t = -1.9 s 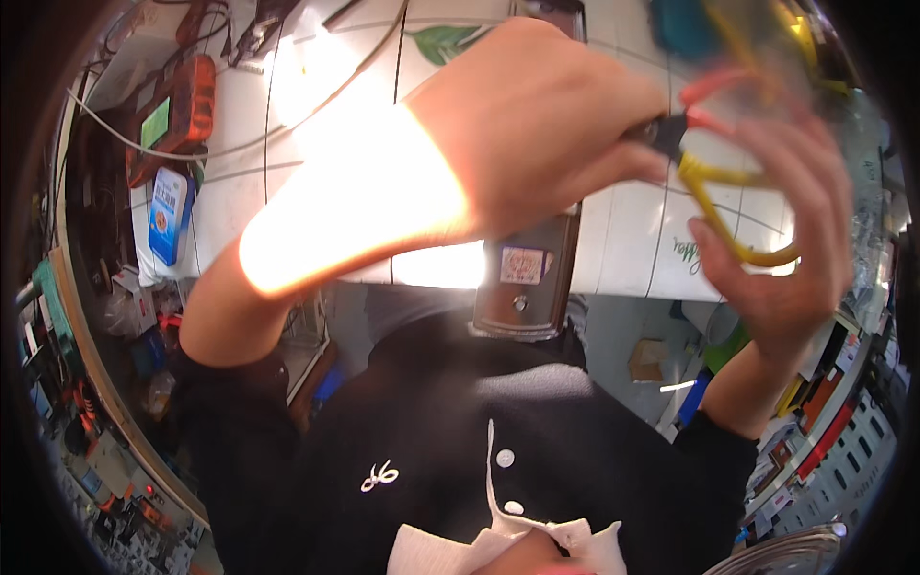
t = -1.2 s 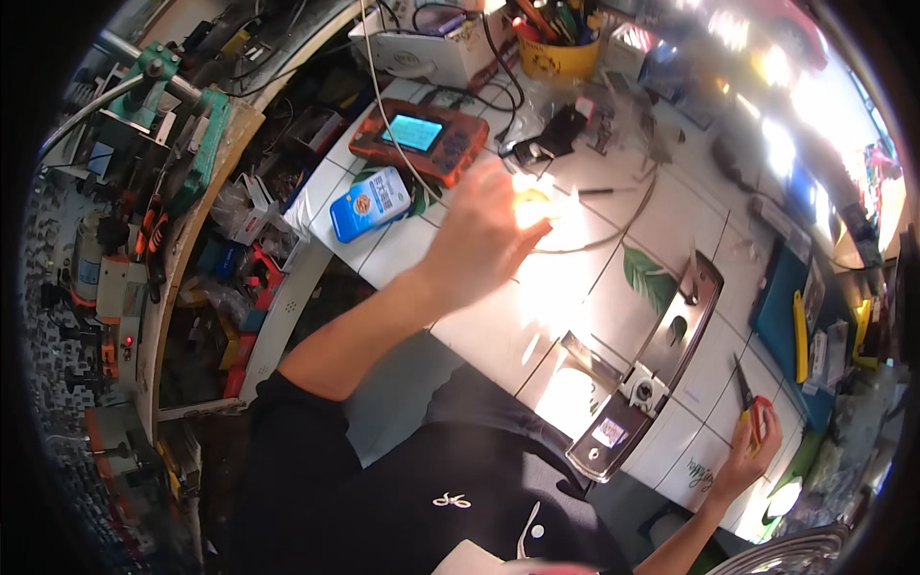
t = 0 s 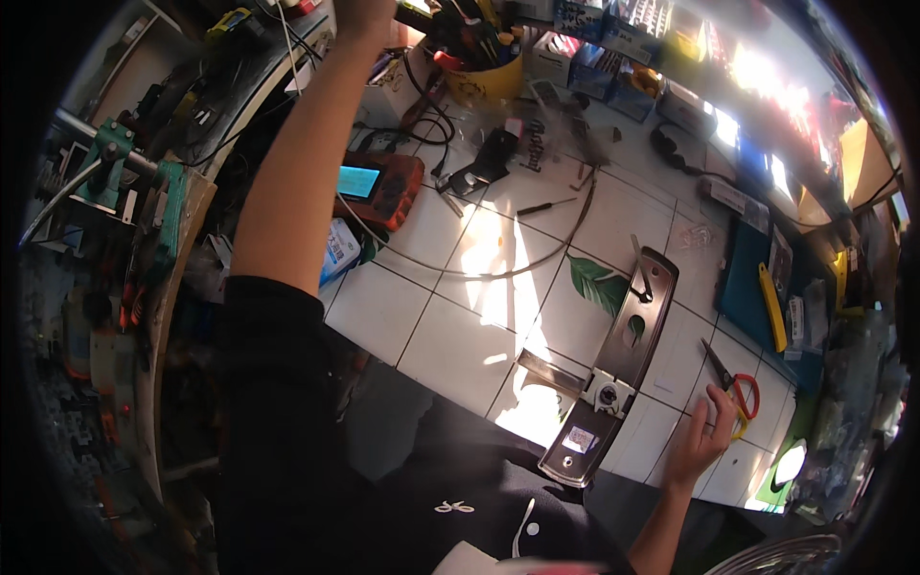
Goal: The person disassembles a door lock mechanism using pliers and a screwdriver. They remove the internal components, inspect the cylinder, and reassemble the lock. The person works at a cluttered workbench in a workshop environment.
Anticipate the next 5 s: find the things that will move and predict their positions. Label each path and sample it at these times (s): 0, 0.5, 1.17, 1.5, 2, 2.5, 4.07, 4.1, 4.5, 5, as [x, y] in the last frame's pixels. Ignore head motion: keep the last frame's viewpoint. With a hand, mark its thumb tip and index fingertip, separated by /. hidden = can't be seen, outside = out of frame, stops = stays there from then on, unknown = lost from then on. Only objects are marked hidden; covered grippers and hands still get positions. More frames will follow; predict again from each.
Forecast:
orange-handled snap ring pliers: [563, 128] [701, 299] [741, 461] [734, 470] [736, 443] hidden hidden hidden [708, 339] [706, 331]
left hand: outside [706, 310]/[717, 275] [559, 437]/[600, 377] [561, 494]/[591, 404] [570, 486]/[594, 401] [592, 392]/[620, 369] [604, 380]/[625, 366] [607, 377]/[629, 362] [733, 325]/[734, 328] [742, 310]/[743, 309]
right hand: [704, 405]/[712, 390] [721, 397]/[779, 277] [784, 510]/[826, 397] [777, 523]/[828, 425] [765, 537]/[839, 375] unknown

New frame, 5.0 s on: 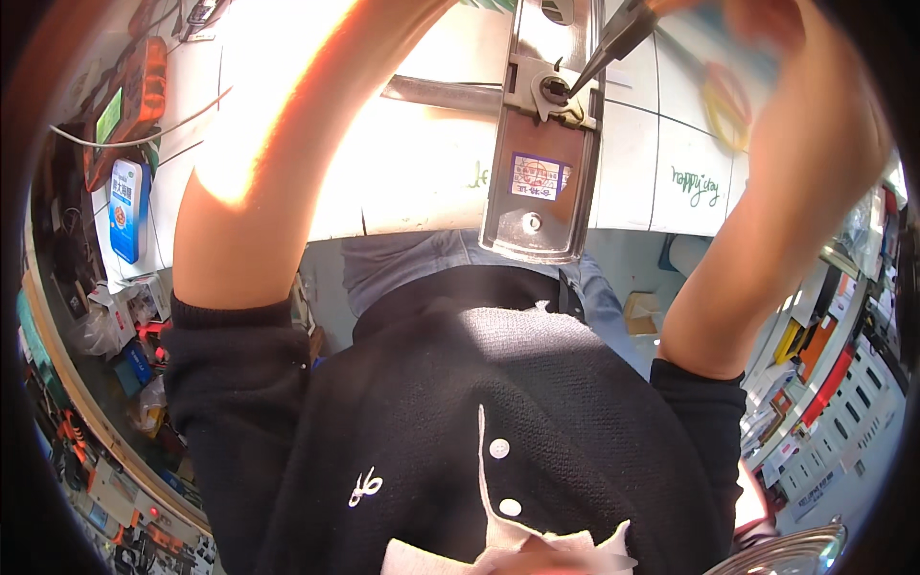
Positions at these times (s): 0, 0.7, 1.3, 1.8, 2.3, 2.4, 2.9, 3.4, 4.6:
orange-handled snap ring pliers: [640, 17] [647, 21] [668, 35] [686, 67] hidden hidden hidden hidden hidden
left hand: outside outside outside outside/[665, 20] [503, 151]/[557, 32] [565, 160]/[669, 33] [481, 79]/[520, 36] [463, 80]/[488, 65] [462, 85]/[489, 67]
right hand: [810, 244]/[809, 166] [836, 124]/[815, 52] [795, 105]/[782, 48] [505, 249]/[491, 206] [709, 250]/[694, 194] [840, 205]/[827, 148] [699, 148]/[700, 130] [649, 145]/[660, 135] [649, 142]/[659, 133]

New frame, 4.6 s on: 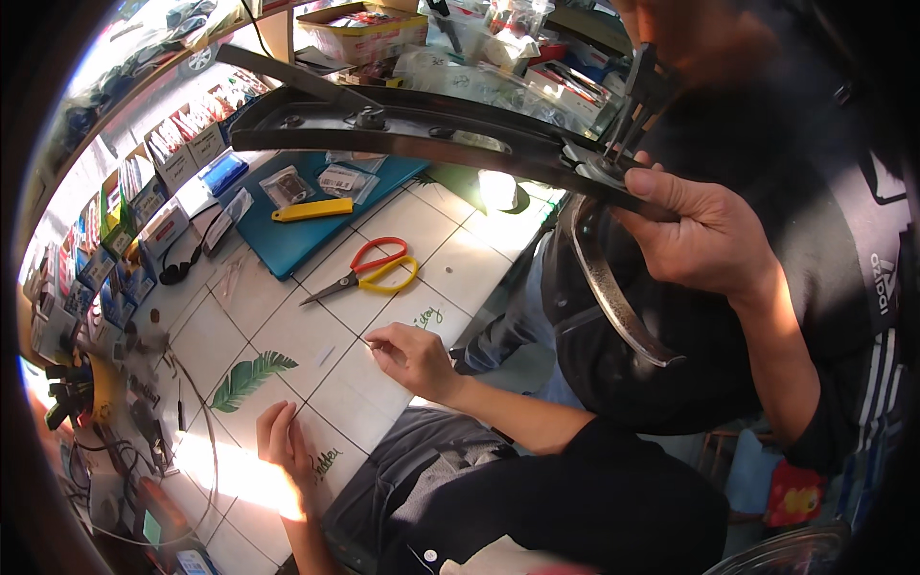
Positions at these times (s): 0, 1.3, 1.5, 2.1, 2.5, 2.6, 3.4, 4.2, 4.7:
green-handled screwdriver: hidden hidden hidden hidden hidden hidden hidden [111, 249] [459, 492]
left hand: [291, 423]/[291, 406] [291, 422]/[289, 406] [290, 423]/[288, 406] [286, 356]/[284, 341] [257, 431]/[246, 417] [251, 446]/[236, 436] [309, 481]/[305, 473] [310, 490]/[301, 477] [341, 479]/[380, 410]
right hand: [376, 350]/[373, 340] [374, 350]/[371, 341] [375, 353]/[371, 341] [414, 266]/[410, 254] [310, 289]/[300, 281] [264, 304]/[254, 295] [78, 363]/[78, 355] [114, 201]/[106, 217] [501, 503]/[524, 479]

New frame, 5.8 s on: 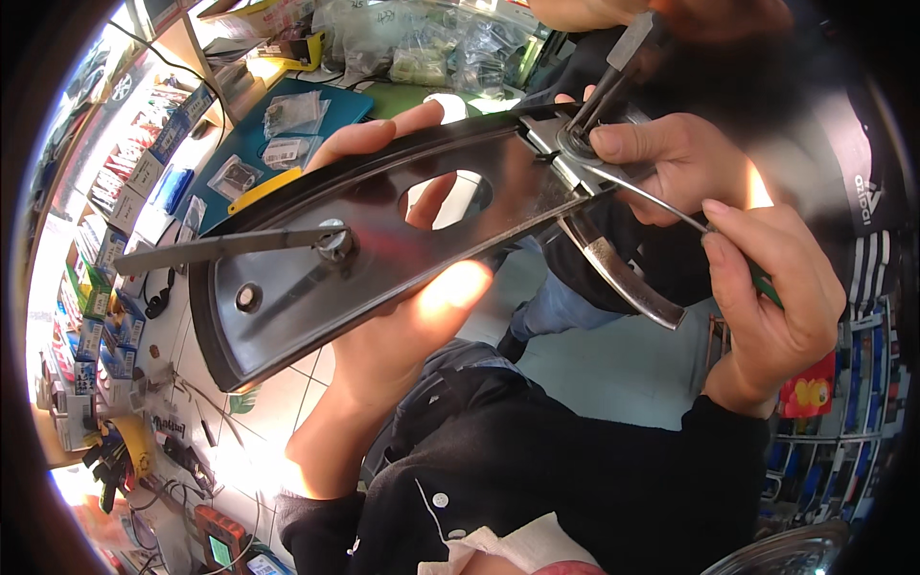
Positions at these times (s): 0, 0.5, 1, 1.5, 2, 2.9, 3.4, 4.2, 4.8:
metal door lock plate with lever handle: [431, 223] [450, 248] [494, 278] [525, 326] [544, 354] [562, 368] [594, 405] [589, 418] [252, 415]
green-handled screwdriver: [704, 230] [675, 258] [674, 314] [672, 318] [680, 349] [663, 355] [687, 398] [676, 404] [581, 380]
left hand: [483, 274]/[375, 99] [549, 286]/[422, 123] [587, 325]/[475, 187] [618, 373]/[513, 255] [631, 404]/[550, 305] [633, 403]/[553, 340] [666, 437]/[584, 418] [654, 453]/[579, 448] [240, 462]/[186, 378]
right hand: [712, 233]/[718, 203] [698, 261]/[698, 248] [667, 300]/[687, 297] [668, 322]/[680, 320] [667, 329]/[686, 330] [646, 345]/[663, 352] [685, 381]/[692, 387] [674, 406]/[681, 386] [615, 384]/[591, 341]

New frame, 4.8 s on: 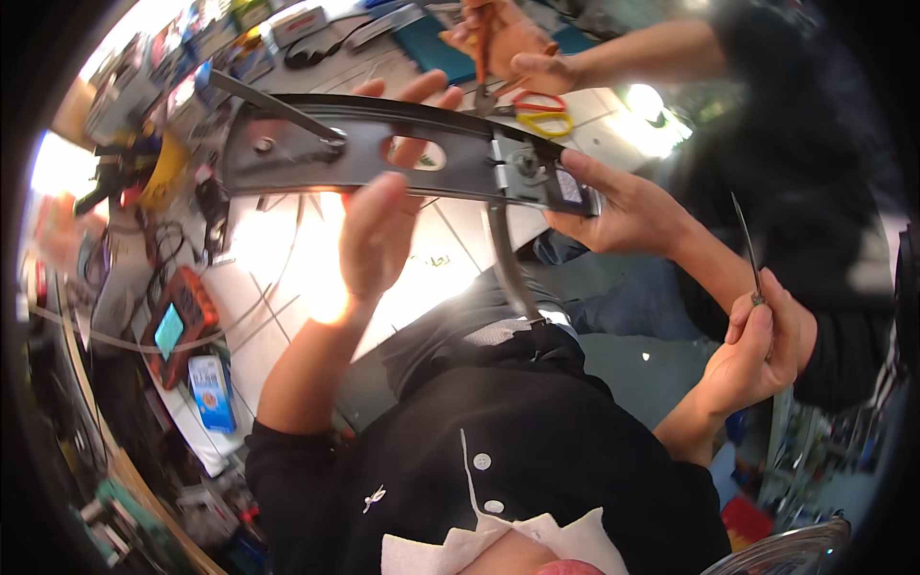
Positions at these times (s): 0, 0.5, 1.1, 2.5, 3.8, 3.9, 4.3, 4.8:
metal door lock plate with lever handle: [420, 154] [379, 229] [382, 223] [400, 212] stops
green-handled screwdriver: [756, 280] [572, 175] [515, 187] [515, 187] hidden hidden [536, 191] [525, 194]
left hand: [387, 171]/[379, 73] [308, 174]/[359, 159] [319, 163]/[348, 170] [361, 262]/[349, 231] [388, 256]/[361, 210] [403, 261]/[371, 207] [399, 260]/[369, 205] [441, 257]/[368, 205]
right hand: [759, 310]/[760, 266] [585, 196]/[573, 171] [532, 175]/[518, 155] [436, 162]/[407, 192] [487, 150]/[462, 136] [507, 173]/[485, 157] [541, 193]/[529, 173] [524, 211]/[515, 184]

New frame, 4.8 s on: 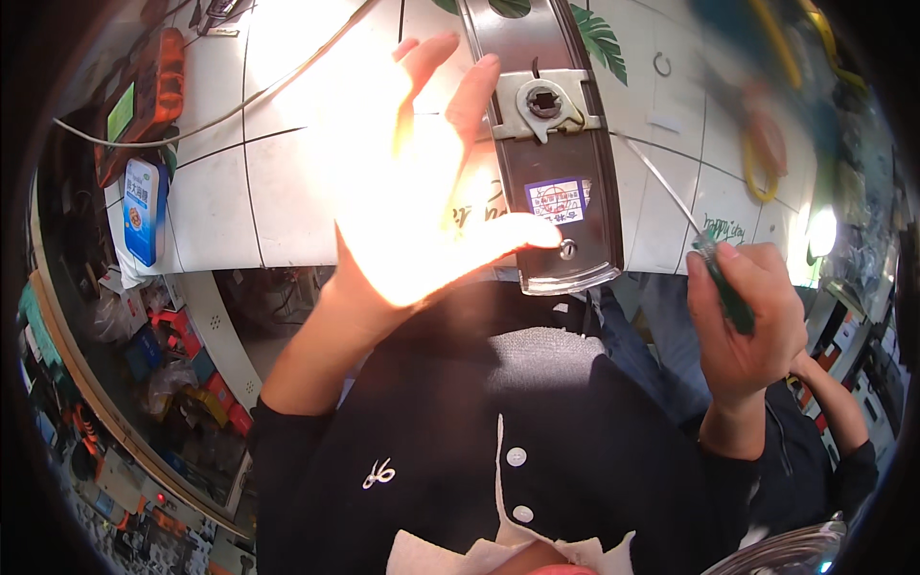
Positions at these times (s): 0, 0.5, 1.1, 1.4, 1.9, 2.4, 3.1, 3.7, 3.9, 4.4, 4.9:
metal door lock plate with lever handle: [545, 112] [553, 114] [551, 109] [549, 107] [545, 100] [548, 96] [525, 136] [536, 122] stops
green-handled screwdriver: [701, 241] [667, 240] [635, 240] [635, 235] [707, 227] [703, 235] [697, 249] [682, 164] [677, 154] [675, 159] [675, 170]
left hand: [541, 219]/[494, 61] [487, 196]/[484, 68] [498, 224]/[494, 53] [514, 203]/[504, 48] [526, 222]/[530, 47] [481, 27]/[544, 2] [478, 198]/[465, 78] [440, 166]/[467, 71] [439, 169]/[468, 68] [438, 182]/[469, 66] [441, 184]/[474, 69]
right hand: [682, 258]/[719, 243] [653, 253]/[673, 232] [602, 266]/[637, 248] [607, 249]/[642, 243] [690, 246]/[723, 219] [576, 248]/[647, 139] [688, 253]/[704, 210] [732, 203]/[696, 156] [735, 193]/[693, 143] [737, 210]/[683, 144] [716, 206]/[679, 151]

